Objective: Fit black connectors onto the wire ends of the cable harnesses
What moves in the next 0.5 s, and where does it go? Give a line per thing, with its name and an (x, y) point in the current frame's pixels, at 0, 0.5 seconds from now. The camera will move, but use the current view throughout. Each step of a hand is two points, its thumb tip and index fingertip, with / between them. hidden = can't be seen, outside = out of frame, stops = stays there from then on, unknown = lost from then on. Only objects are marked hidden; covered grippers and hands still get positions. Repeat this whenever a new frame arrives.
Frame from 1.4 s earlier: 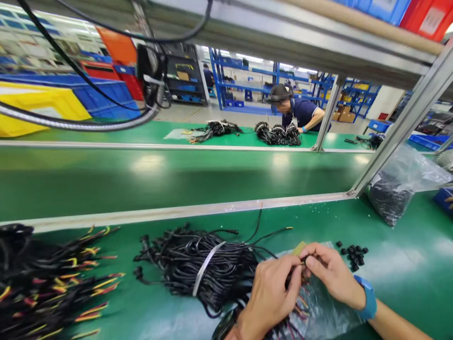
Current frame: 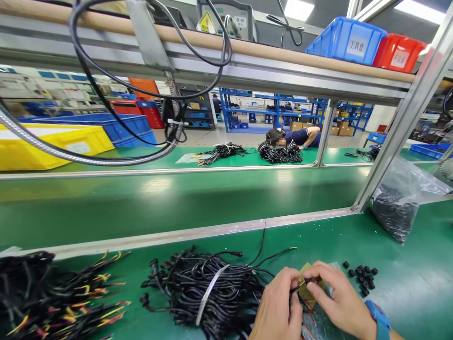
left hand: (293, 297)/(303, 287) (293, 285)/(297, 290)

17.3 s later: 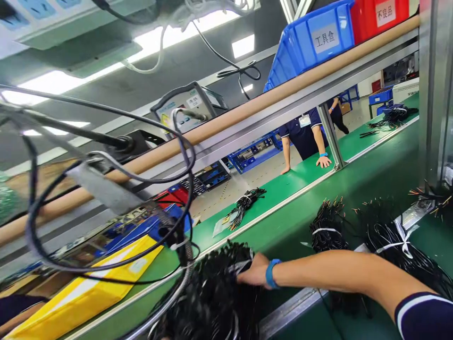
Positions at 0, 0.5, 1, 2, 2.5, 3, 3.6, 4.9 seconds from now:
large tied black cable bundle: (209, 293) (257, 231) (285, 196) (285, 196) (285, 196) (285, 196) (285, 196) hidden
small tied black cable bundle: hidden (290, 233) (278, 240) (307, 197) (321, 177) (321, 177) (321, 177) hidden
black cable bundle with knotted white tie: (398, 249) (398, 249) (398, 249) (398, 249) (398, 249) (398, 249) (411, 265) (401, 263)

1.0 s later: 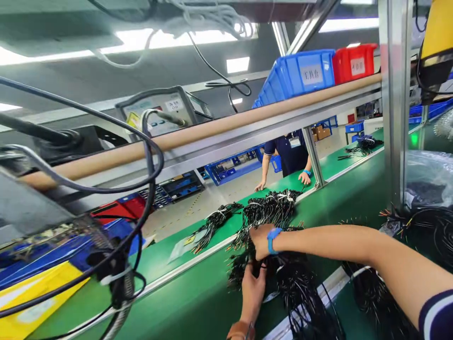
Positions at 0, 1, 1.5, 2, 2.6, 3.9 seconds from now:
small tied black cable bundle: (251, 267) (288, 216) (302, 196) (302, 196) (302, 196) hidden
black cable bundle with knotted white tie: (375, 293) (375, 293) (375, 293) (375, 293) (391, 296) (381, 292)
left hand: (265, 259)/(258, 251) (261, 308)/(264, 302) (243, 331)/(245, 324) unknown

